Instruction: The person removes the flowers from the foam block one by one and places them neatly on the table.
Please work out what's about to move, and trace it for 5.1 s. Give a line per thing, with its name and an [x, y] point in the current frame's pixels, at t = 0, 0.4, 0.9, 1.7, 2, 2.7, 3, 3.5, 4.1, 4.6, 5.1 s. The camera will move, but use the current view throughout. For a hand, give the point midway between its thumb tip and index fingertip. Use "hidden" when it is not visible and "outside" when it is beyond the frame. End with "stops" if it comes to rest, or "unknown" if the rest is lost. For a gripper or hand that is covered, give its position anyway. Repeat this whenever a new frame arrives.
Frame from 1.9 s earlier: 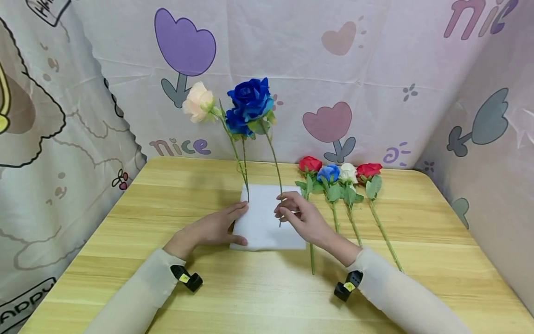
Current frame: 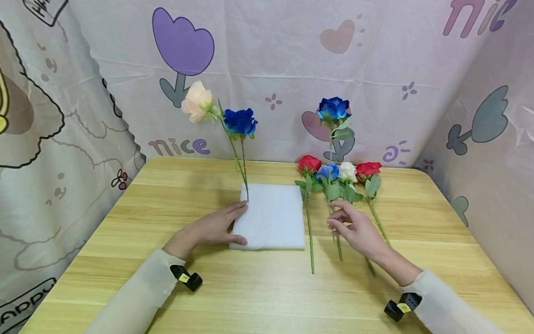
blue rose with leafy stem: [331, 160] [347, 161] [372, 167] [400, 187] [407, 193] [410, 210] [403, 213] [397, 218] stops
right hand: [324, 215] [341, 217] [364, 220] [398, 235] [408, 240] [417, 250] [413, 251] [407, 251] [405, 250] [403, 242] [385, 233]

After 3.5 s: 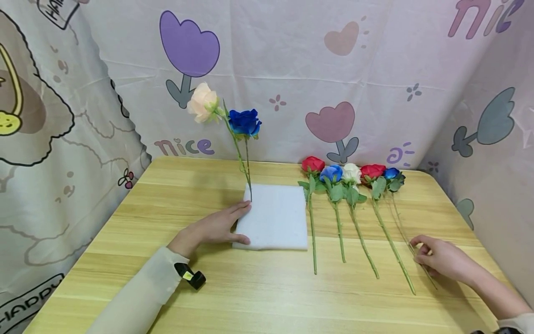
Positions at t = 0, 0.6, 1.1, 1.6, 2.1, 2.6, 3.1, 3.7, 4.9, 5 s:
right hand: [410, 253] [408, 252] [407, 244] [388, 234] [365, 229] [343, 226] [325, 217] [306, 207] [268, 196] [265, 196]

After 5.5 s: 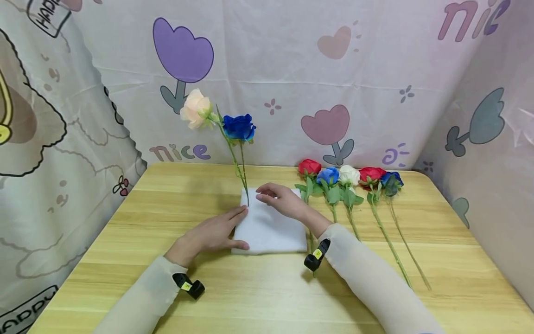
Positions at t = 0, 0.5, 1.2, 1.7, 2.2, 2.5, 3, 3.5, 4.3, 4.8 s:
blue rose with thin stem: [243, 157] [243, 157] [241, 157] [234, 157] [243, 153] [245, 150] [251, 143] [258, 148] [275, 148] [281, 157]
right hand: [251, 195] [241, 197] [240, 197] [238, 197] [240, 197] [240, 194] [244, 187] [251, 188] [268, 190] [280, 197]

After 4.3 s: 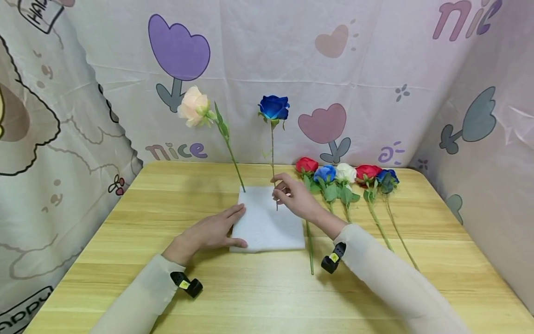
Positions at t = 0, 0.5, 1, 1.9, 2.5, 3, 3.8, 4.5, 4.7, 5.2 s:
blue rose with thin stem: [273, 147] [279, 155] [294, 158] [318, 172] [338, 182] [355, 187] [385, 191] [409, 193] [413, 195] [421, 202]
right hand: [266, 188] [278, 195] [292, 199] [317, 209] [338, 218] [358, 223] [389, 222] [412, 223] [417, 226] [423, 230]

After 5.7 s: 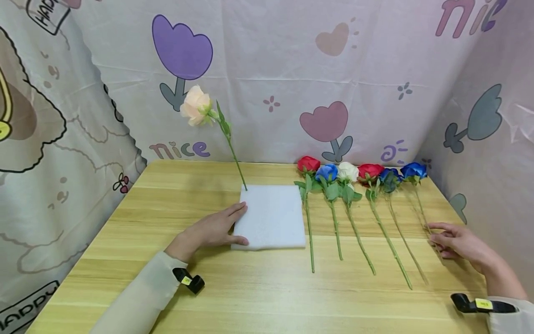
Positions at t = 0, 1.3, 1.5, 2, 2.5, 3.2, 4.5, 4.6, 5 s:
right hand: [426, 233] [429, 237] [429, 236] [429, 234] [431, 226] [407, 215] [340, 211] [335, 211] [314, 207]

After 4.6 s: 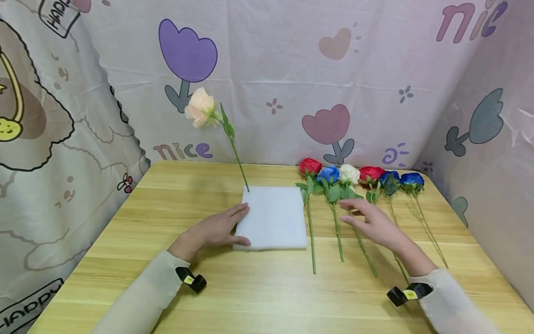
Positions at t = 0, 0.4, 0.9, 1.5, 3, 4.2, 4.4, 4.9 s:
pale peach rose: [231, 138] [231, 138] [231, 138] [231, 138] [231, 138] [234, 138] [237, 135] [243, 130]
right hand: [336, 212] [315, 208] [295, 203] [276, 194] [240, 181] [238, 181] [238, 180] [240, 177]

